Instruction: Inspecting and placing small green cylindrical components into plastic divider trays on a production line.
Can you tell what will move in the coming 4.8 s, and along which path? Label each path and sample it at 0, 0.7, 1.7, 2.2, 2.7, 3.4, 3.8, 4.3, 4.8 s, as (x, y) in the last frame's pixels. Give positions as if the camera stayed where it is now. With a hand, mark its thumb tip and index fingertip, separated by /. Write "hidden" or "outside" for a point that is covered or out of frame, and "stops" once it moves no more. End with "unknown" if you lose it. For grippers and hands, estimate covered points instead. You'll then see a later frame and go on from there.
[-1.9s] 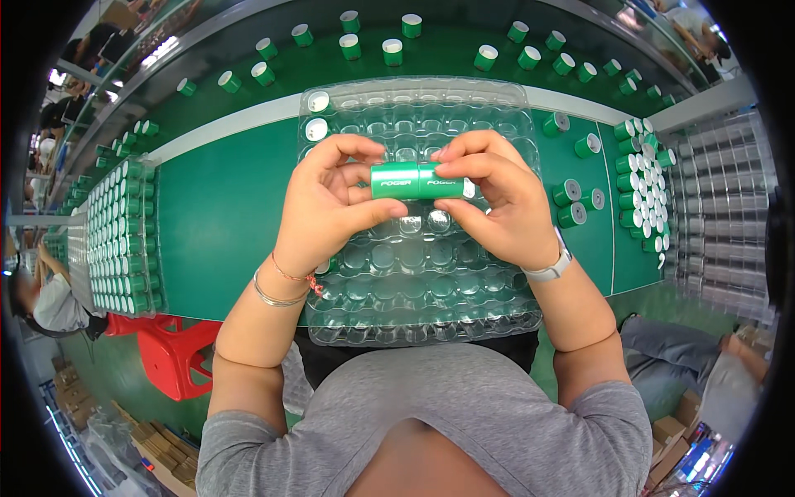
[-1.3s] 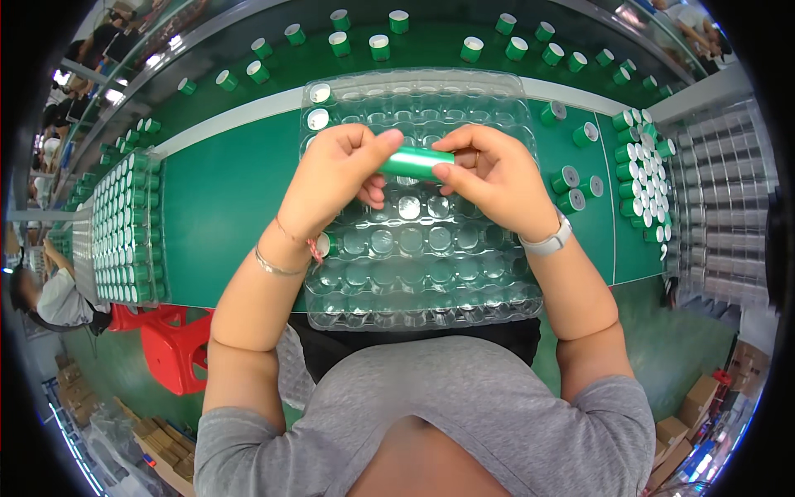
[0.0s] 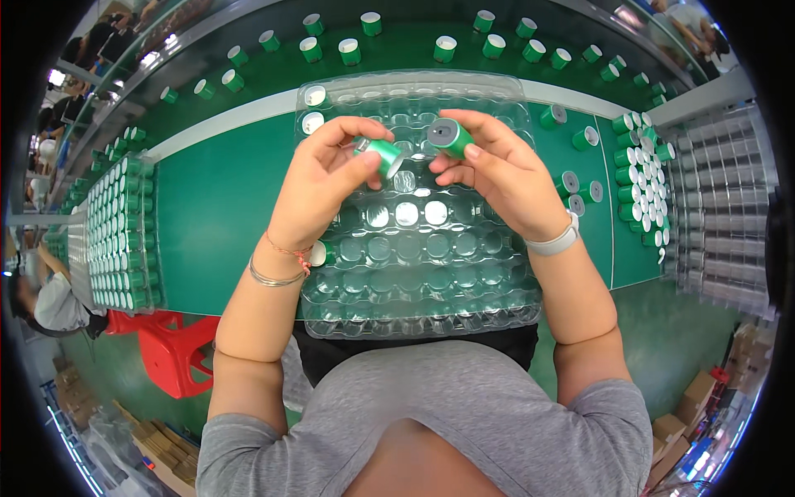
small green cylinder: (380, 157) (398, 168) (397, 169) (396, 170) (394, 170) (345, 120) (356, 132) (387, 166) (383, 170)
small green cylinder: (448, 137) (445, 154) (431, 166) (430, 168) (429, 169) (333, 287) (319, 286) stops
left hand: (378, 159)/(381, 128) (405, 191)/(399, 144) (407, 195)/(400, 151) (405, 194)/(399, 150) (404, 195)/(399, 151) (364, 146)/(353, 103) (369, 156)/(357, 110) (388, 185)/(380, 147) (393, 189)/(377, 152)
right hand: (459, 152)/(437, 118) (440, 179)/(429, 139) (440, 184)/(413, 144) (443, 185)/(413, 148) (444, 187)/(415, 149) (341, 306)/(322, 278) (348, 324)/(318, 276) (392, 173)/(384, 139) (395, 164)/(372, 149)

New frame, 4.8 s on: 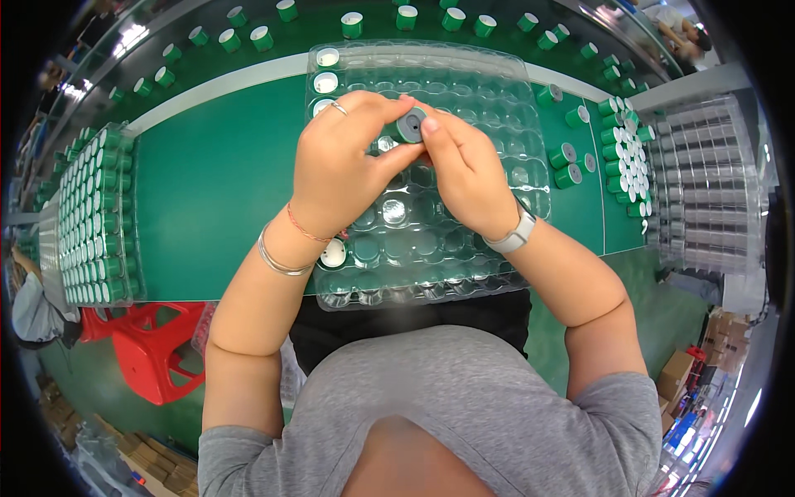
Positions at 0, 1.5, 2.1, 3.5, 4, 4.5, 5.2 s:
small green cylinder: (411, 125) (412, 128) (401, 120) (392, 116) stops
left hand: (418, 145)/(411, 105) (408, 140)/(413, 103) (401, 137)/(408, 97) (392, 136)/(400, 97) (401, 138)/(406, 99) stops
right hand: (428, 117)/(396, 108) (424, 120)/(399, 92) (434, 100)/(391, 95) (427, 104)/(390, 92) (427, 105)/(391, 94) (424, 106)/(387, 101) unknown

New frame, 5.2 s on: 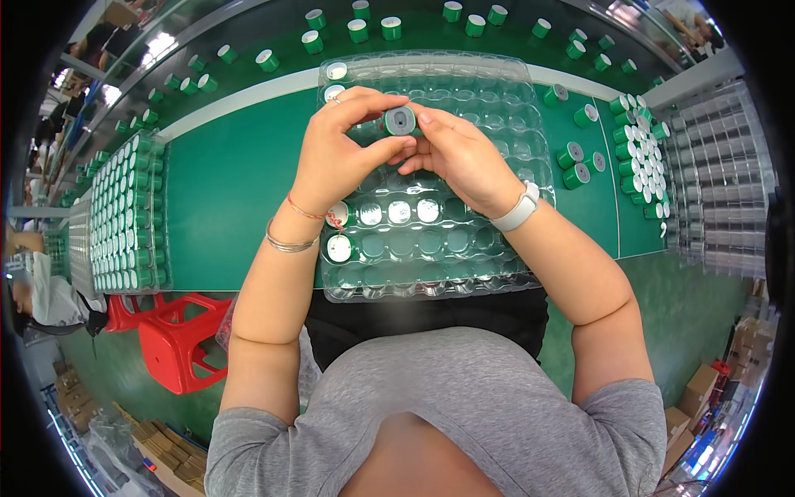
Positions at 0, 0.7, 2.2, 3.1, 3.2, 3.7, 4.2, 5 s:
small green cylinder: (399, 121) (400, 124) (560, 125) stops
small green cylinder: hidden hidden (324, 26) (291, 39) (310, 47) (408, 97) (404, 124) (413, 119)
small green cylinder: hidden hidden (584, 56) (564, 52) (560, 39) (463, 101) (456, 125) (449, 130)
left hand: (406, 140)/(404, 102) (401, 142)/(405, 106) (336, 81)/(325, 62) (287, 41)/(285, 35) (296, 54)/(305, 42) (409, 116)/(407, 78) (424, 155)/(409, 114) (416, 126)/(413, 104)

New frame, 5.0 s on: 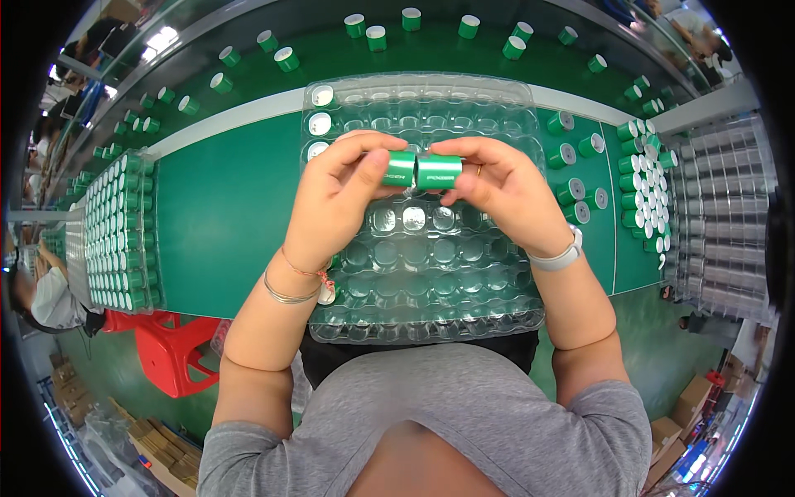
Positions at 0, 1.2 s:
small green cylinder: (396, 169) (382, 140)
small green cylinder: (439, 171) (459, 151)
left hand: (402, 171)/(400, 142) (382, 158)/(351, 89)
right hand: (450, 192)/(430, 153) (461, 172)/(450, 124)

